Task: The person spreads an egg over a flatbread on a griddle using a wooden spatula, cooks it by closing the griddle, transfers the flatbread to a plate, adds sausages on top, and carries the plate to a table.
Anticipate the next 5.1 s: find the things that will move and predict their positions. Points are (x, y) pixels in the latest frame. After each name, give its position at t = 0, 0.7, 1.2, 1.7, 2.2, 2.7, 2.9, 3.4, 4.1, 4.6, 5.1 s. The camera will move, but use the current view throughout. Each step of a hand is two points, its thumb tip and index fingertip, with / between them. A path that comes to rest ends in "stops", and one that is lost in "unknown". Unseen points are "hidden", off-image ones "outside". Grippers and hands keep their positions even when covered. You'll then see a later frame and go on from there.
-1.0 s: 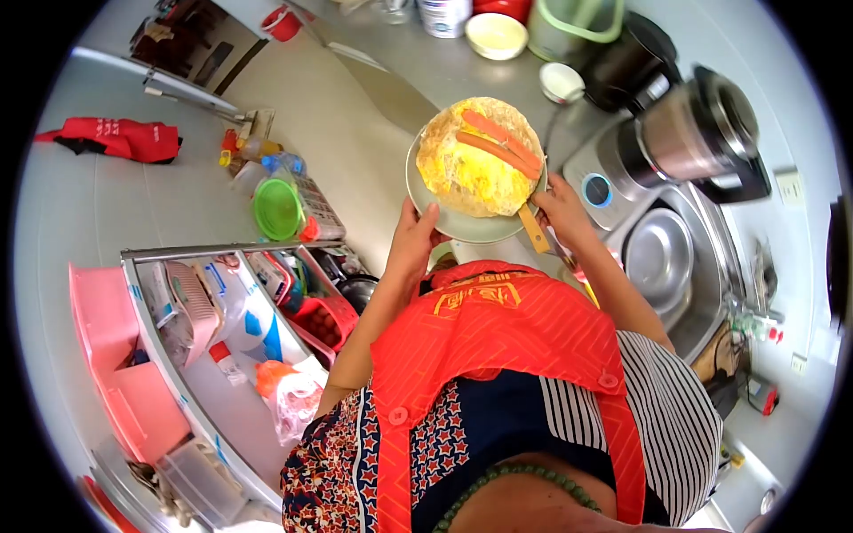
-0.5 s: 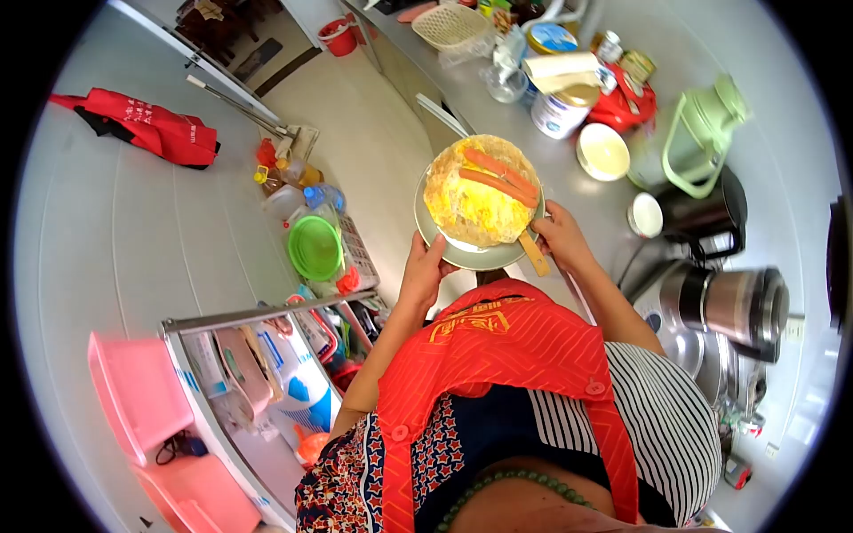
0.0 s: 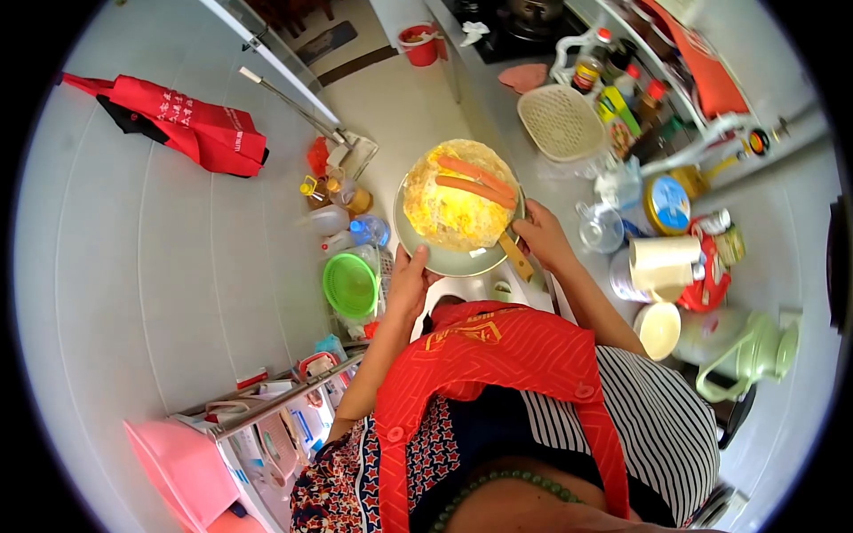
grey-green plate with egg flatbread, sausages and wooden spatula: (460, 211) (381, 60) (367, 2) outside outside outside outside outside outside outside outside
left hand: (422, 241)/(419, 229) (350, 75)/(356, 81) (348, 19)/(351, 23) outside outside outside outside outside outside outside outside
right hand: (513, 220)/(510, 210) (422, 65)/(421, 66) outside/(396, 1) outside outside outside outside outside outside outside outside

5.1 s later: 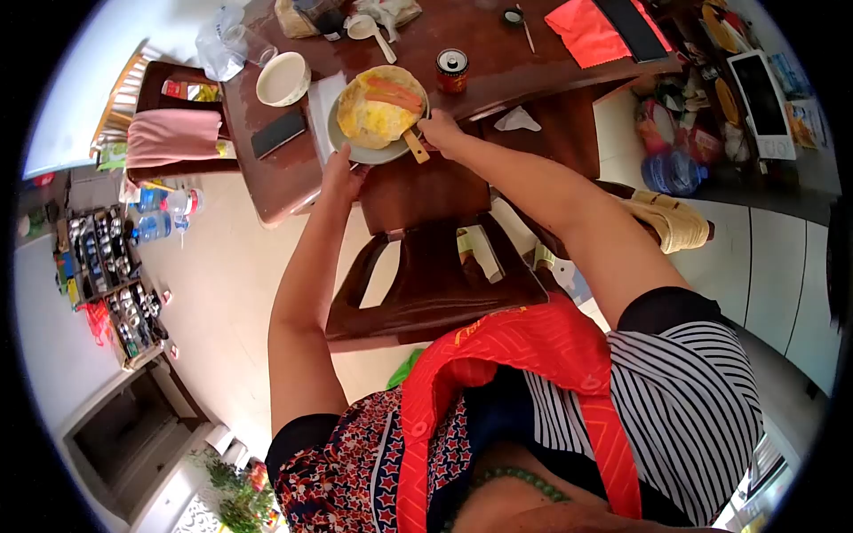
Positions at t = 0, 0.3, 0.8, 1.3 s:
grey-green plate with egg flatbread, sausages and wooden spatula: (377, 116) (367, 90) (369, 72) (369, 72)
left hand: (345, 144)/(350, 142) (332, 117)/(337, 117) (384, 99)/(399, 103) (670, 243)/(666, 237)
right hand: (417, 123)/(419, 122) (395, 103)/(397, 103) (414, 117)/(405, 113) (687, 277)/(681, 258)

